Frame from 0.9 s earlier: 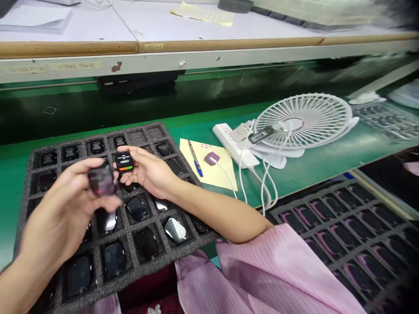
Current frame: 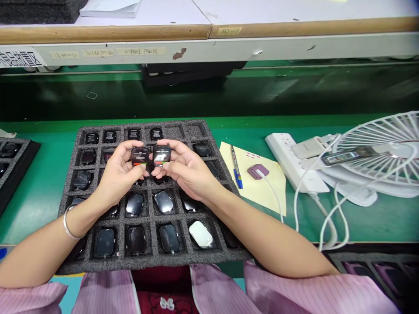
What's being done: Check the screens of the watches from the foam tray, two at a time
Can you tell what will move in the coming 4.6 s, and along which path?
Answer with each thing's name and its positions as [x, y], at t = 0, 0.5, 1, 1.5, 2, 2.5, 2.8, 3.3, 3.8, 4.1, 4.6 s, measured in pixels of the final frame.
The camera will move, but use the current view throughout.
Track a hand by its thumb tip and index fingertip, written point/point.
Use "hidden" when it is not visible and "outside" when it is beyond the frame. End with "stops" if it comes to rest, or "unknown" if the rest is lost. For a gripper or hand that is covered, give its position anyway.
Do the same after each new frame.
left hand: [148, 168]/[141, 146] [148, 171]/[141, 144] [149, 165]/[143, 149] [150, 161]/[145, 154] [150, 167]/[145, 149] [153, 163]/[145, 153] [153, 165]/[144, 151] [151, 172]/[143, 144] [149, 170]/[142, 146] [149, 159]/[142, 151] [150, 170]/[143, 143]
right hand: [159, 168]/[158, 144] [163, 169]/[160, 143] [160, 162]/[159, 145] [160, 158]/[158, 150] [158, 166]/[159, 147] [160, 156]/[160, 150] [157, 164]/[160, 149] [158, 169]/[161, 144] [159, 163]/[161, 144] [162, 154]/[160, 147] [157, 168]/[160, 143]

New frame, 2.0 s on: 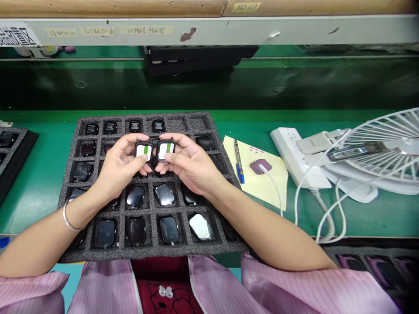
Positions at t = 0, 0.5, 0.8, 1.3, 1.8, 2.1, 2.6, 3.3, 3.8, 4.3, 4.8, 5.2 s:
black smartwatch body: [166, 151] [166, 153] [167, 151] [168, 147] [167, 148] [169, 151] [167, 146] [169, 148] [170, 145] stops
left hand: [151, 158]/[147, 140] [155, 155]/[146, 144] [156, 157]/[145, 142] [153, 164]/[145, 135] [151, 162]/[144, 137] [151, 150]/[144, 143] [152, 162]/[145, 134] [149, 156]/[144, 136] [152, 165]/[147, 134] [149, 163]/[147, 136] stops
right hand: [160, 158]/[161, 138] [163, 147]/[162, 142] [159, 155]/[162, 140] [160, 161]/[164, 135] [162, 155]/[163, 136] [165, 145]/[163, 138] [159, 159]/[163, 134] [161, 153]/[165, 136] [162, 156]/[168, 133] [161, 153]/[169, 135] [164, 147]/[169, 133] [169, 153]/[168, 132]

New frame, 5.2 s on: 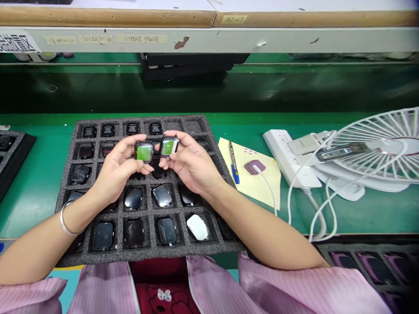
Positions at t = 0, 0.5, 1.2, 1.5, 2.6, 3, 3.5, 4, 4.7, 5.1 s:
black smartwatch body: [143, 152] [141, 151] [136, 153] [129, 152] [133, 151] [151, 147] [169, 145] [194, 122] stops
black smartwatch body: [169, 147] [164, 146] [159, 149] [159, 149] [170, 145] [185, 118] [170, 126] stops
dark purple smartwatch body: [107, 150] [107, 150] [107, 150] [107, 150] [107, 150] [107, 150] [107, 150] [107, 150] [105, 153] [108, 141]
left hand: [146, 164]/[145, 138] [141, 156]/[140, 137] [141, 150]/[137, 137] [143, 156]/[134, 139] [147, 156]/[138, 137] [159, 158]/[152, 139] [170, 161]/[169, 129] [120, 154]/[117, 146] [91, 152]/[81, 153] [87, 150]/[87, 141]
right hand: [166, 155]/[165, 135] [161, 152]/[161, 133] [160, 151]/[156, 134] [161, 153]/[157, 136] [167, 154]/[166, 131] [180, 130]/[180, 111] [164, 138]/[160, 143] [194, 117]/[189, 118] [112, 151]/[117, 151] [103, 143]/[107, 138]

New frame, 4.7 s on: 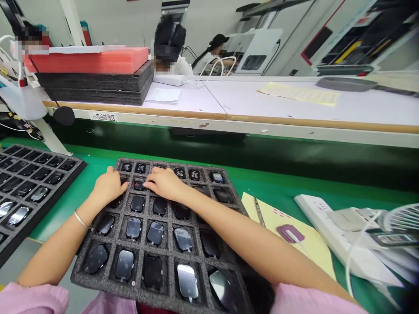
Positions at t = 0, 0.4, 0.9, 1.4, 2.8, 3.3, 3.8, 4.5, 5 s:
dark purple smartwatch body: [122, 181] [124, 174] [173, 176] [168, 177] [165, 181] stops
dark purple smartwatch body: [139, 184] [145, 175] [186, 181] [186, 184] [193, 187] [194, 187] stops
left hand: [127, 181]/[118, 180] [125, 179]/[126, 171] [180, 182]/[177, 173] [173, 183]/[171, 171] [173, 187]/[167, 173] stops
right hand: [144, 184]/[147, 185] [139, 176]/[143, 172] [185, 181]/[178, 170] [188, 193]/[176, 175] [195, 189]/[181, 183] [197, 189]/[182, 182] [197, 189]/[182, 183] [202, 188]/[186, 184] [203, 188]/[185, 184]

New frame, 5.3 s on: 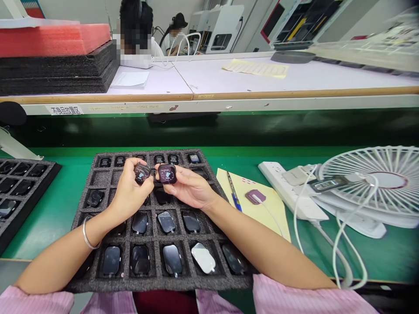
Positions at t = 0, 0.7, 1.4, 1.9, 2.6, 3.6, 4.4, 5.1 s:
dark purple smartwatch body: [142, 174] [145, 168] [150, 168] [151, 170] [150, 171] [141, 169] [140, 169] [143, 174]
left hand: [150, 178]/[143, 166] [151, 162]/[144, 157] [151, 161]/[150, 152] [154, 174]/[150, 160] [157, 176]/[150, 162] [154, 175]/[147, 160] [151, 176]/[145, 161] [149, 180]/[147, 167]
right hand: [175, 173]/[159, 171] [166, 160]/[158, 158] [166, 172]/[163, 156] [163, 174]/[162, 161] [163, 178]/[162, 163] [164, 182]/[162, 162] stops

